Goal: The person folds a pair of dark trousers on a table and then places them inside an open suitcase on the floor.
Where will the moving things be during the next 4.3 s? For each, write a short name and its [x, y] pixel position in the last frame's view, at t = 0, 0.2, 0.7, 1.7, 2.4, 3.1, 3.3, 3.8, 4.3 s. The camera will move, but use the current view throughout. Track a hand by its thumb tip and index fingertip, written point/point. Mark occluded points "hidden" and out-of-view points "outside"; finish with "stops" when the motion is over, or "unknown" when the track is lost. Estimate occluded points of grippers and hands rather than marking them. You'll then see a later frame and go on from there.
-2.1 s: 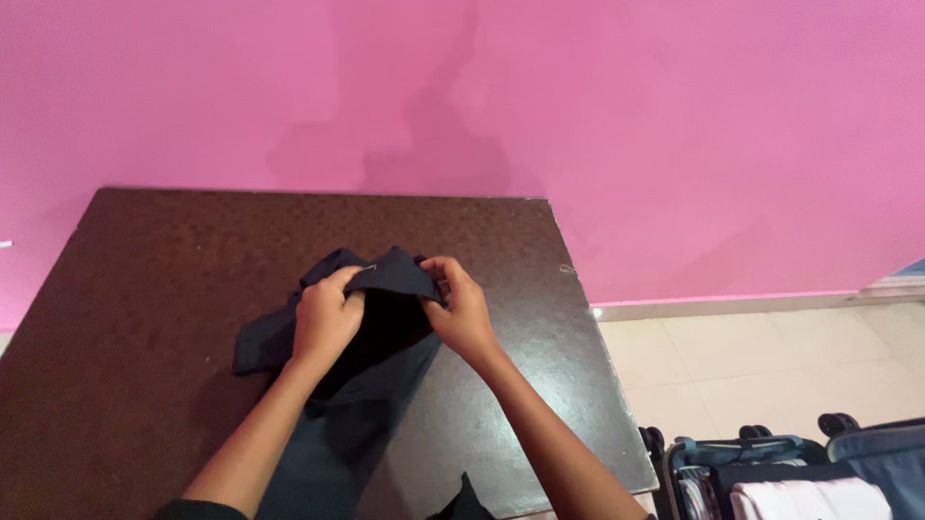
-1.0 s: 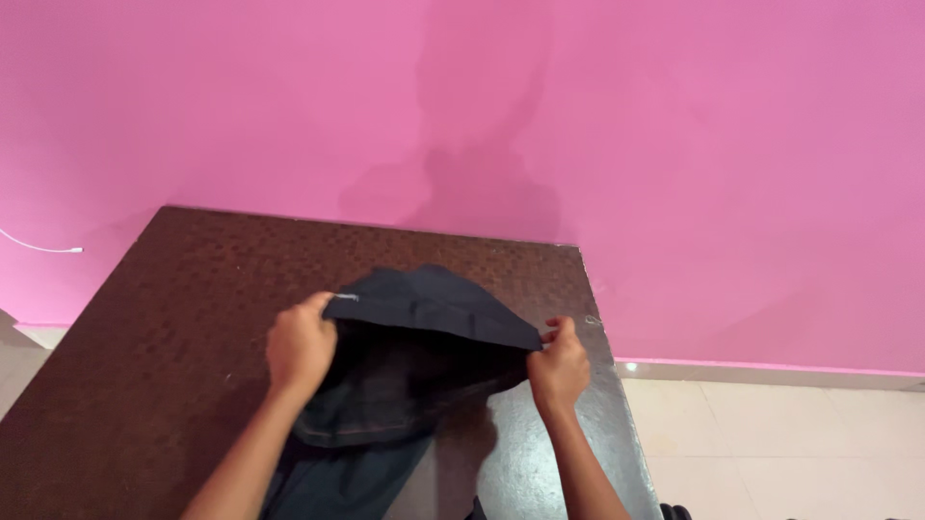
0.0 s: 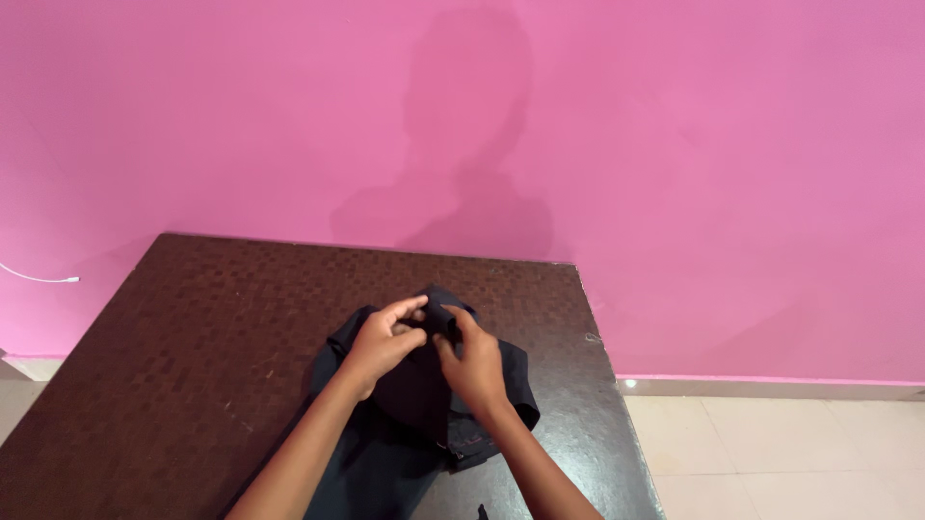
dark trousers: [410, 404] [409, 404] [419, 414] [421, 399] [433, 389] [438, 371] [429, 389] [421, 388] [415, 359]
left hand: [423, 335]/[425, 298] [406, 350]/[411, 302] [429, 346]/[434, 333] [368, 316]/[366, 300] [326, 364]/[321, 339] [419, 292]/[394, 237] [467, 343]/[476, 286] [431, 300]/[426, 276] [489, 361]/[485, 358]
right hand: [436, 335]/[446, 307] [446, 331]/[452, 316] [453, 351]/[452, 308] [459, 339]/[466, 301] [535, 315]/[530, 283] [532, 312]/[535, 303] [498, 327]/[498, 305] [484, 348]/[496, 355] [514, 300]/[515, 287]

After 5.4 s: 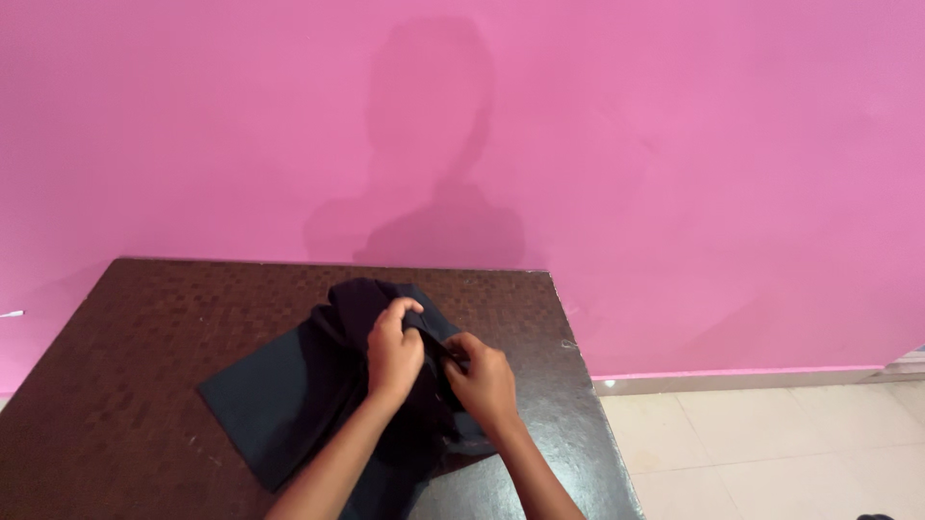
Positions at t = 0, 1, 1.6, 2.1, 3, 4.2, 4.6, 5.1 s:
dark trousers: [361, 393] [374, 406] [375, 412] [370, 404] [359, 343] [352, 306] [350, 352] [351, 372]
left hand: [405, 330]/[415, 302] [443, 383]/[426, 316] [418, 335]/[428, 314] [396, 294]/[385, 288] [281, 243]/[262, 242] [147, 201]/[125, 200] [247, 261]/[234, 265] [282, 297]/[266, 290]
right hand: [454, 361]/[452, 344] [471, 336]/[475, 321] [440, 334]/[444, 326] [430, 345]/[435, 350] [497, 309]/[502, 304] [621, 238]/[618, 226] [532, 347]/[547, 320] [305, 328]/[312, 302]

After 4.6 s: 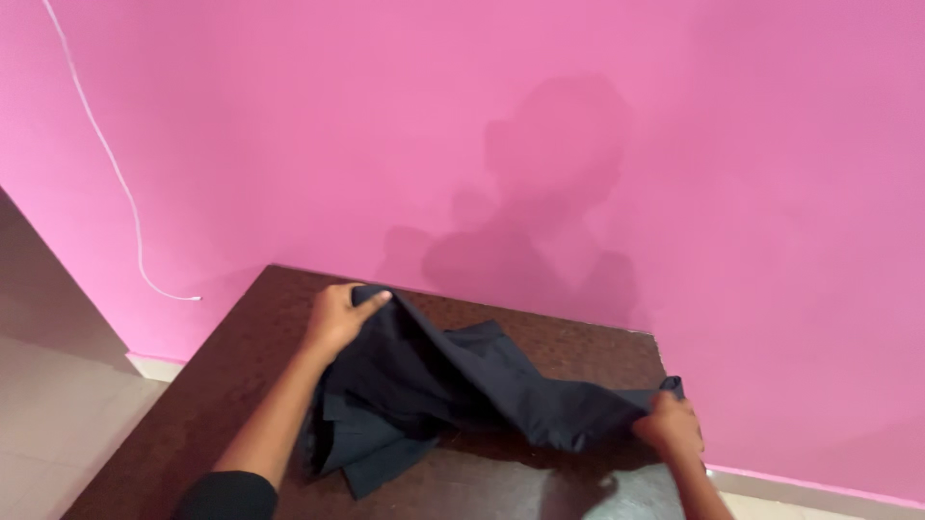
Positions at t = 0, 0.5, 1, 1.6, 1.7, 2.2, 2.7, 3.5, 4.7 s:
dark trousers: [455, 393] [463, 415] [452, 403] [448, 410] [449, 409] [460, 410] [472, 383] [470, 366] [460, 347]
left hand: [389, 294]/[375, 295] [416, 333]/[402, 323] [399, 335]/[374, 314] [389, 324]/[378, 337] [393, 327]/[373, 342] [399, 333]/[392, 335] [390, 302]/[386, 300] [339, 254]/[333, 254] [345, 363]/[348, 358]
right hand: [635, 425]/[655, 399] [428, 364]/[435, 340] [432, 346]/[436, 341] [425, 354]/[430, 347] [429, 347]/[432, 347] [422, 365]/[439, 340] [545, 380]/[540, 362] [670, 358]/[666, 357] [548, 365]/[553, 367]

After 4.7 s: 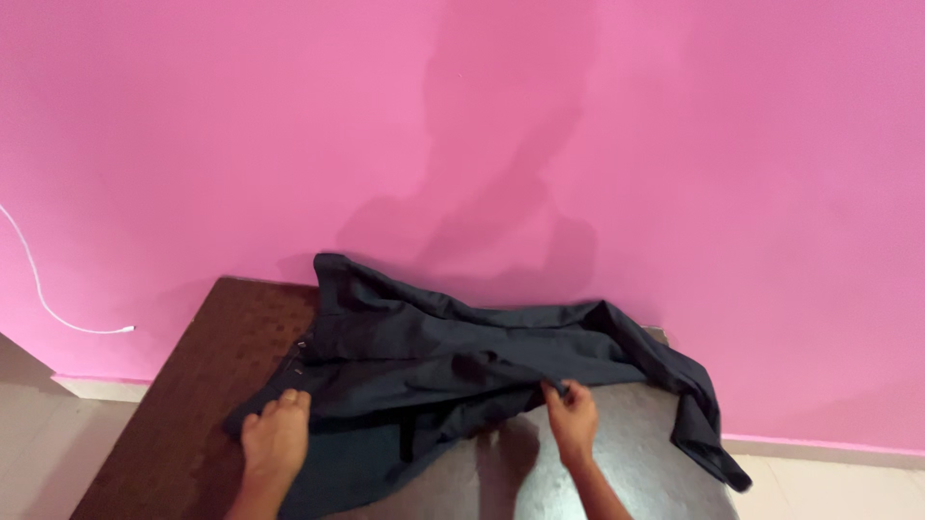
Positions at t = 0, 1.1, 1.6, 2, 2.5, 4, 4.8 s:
dark trousers: [441, 376] [466, 451] [476, 474] [473, 464] [493, 467] [509, 476] [496, 490]
left hand: [295, 414]/[300, 405] [280, 483]/[330, 438] [329, 503]/[334, 477] [300, 475]/[319, 448] [293, 447]/[306, 428] outside/[273, 505] outside
right hand: [548, 386]/[553, 387] outside outside [446, 512]/[468, 500] outside outside outside

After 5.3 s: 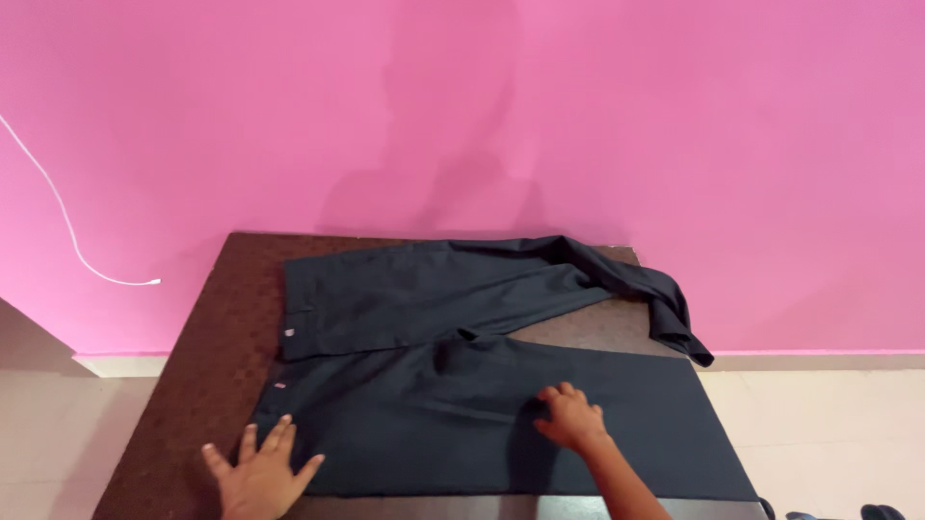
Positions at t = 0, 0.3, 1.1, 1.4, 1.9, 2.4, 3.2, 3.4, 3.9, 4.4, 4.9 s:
dark trousers: [460, 358] [423, 368] [409, 333] [417, 320] [424, 329] [436, 336] [442, 336] [439, 343] [439, 351] stops
left hand: [318, 456]/[286, 423] [245, 463]/[215, 440] [415, 354]/[405, 337] [414, 363]/[401, 339] [413, 354]/[391, 364] [420, 361]/[405, 334] [423, 376]/[402, 343] [426, 374]/[406, 341] stops
right hand: [540, 426]/[544, 397] [522, 416]/[525, 388] [600, 366]/[594, 343] [603, 325]/[607, 311] [623, 286]/[631, 274] [649, 344]/[659, 327] [650, 298]/[661, 286] [625, 337]/[620, 352] [605, 323]/[598, 321] [669, 318]/[659, 312] [702, 351]/[703, 357]

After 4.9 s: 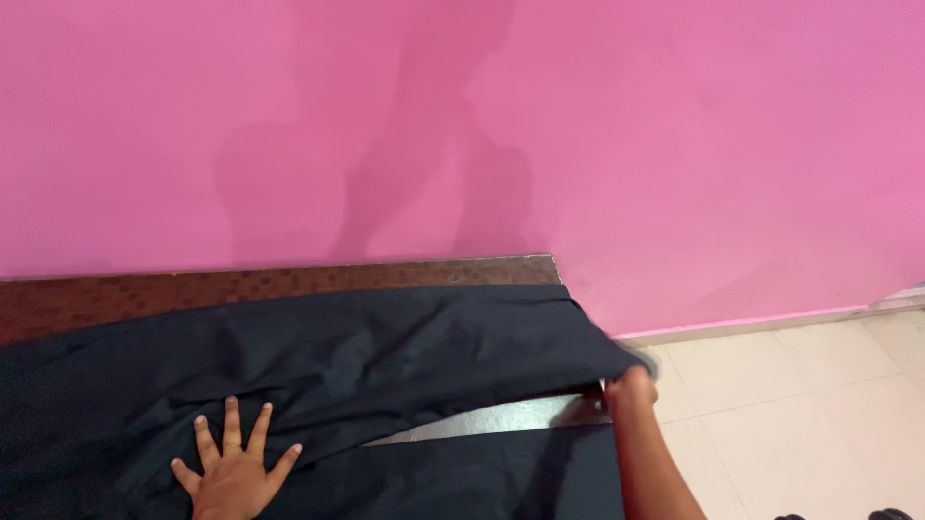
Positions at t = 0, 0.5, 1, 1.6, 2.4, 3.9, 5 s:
dark trousers: [318, 412] [264, 434] [259, 456] [247, 433] [248, 441] [265, 495] [237, 461]
left hand: [299, 446]/[265, 408] [193, 427]/[177, 408] [132, 468]/[118, 442] [132, 471]/[113, 440] outside/[64, 508] outside outside
right hand: [631, 356]/[631, 359] [429, 408]/[440, 364] [367, 413]/[373, 370] [345, 386]/[353, 343] [297, 485]/[304, 436] outside [557, 434]/[570, 418]

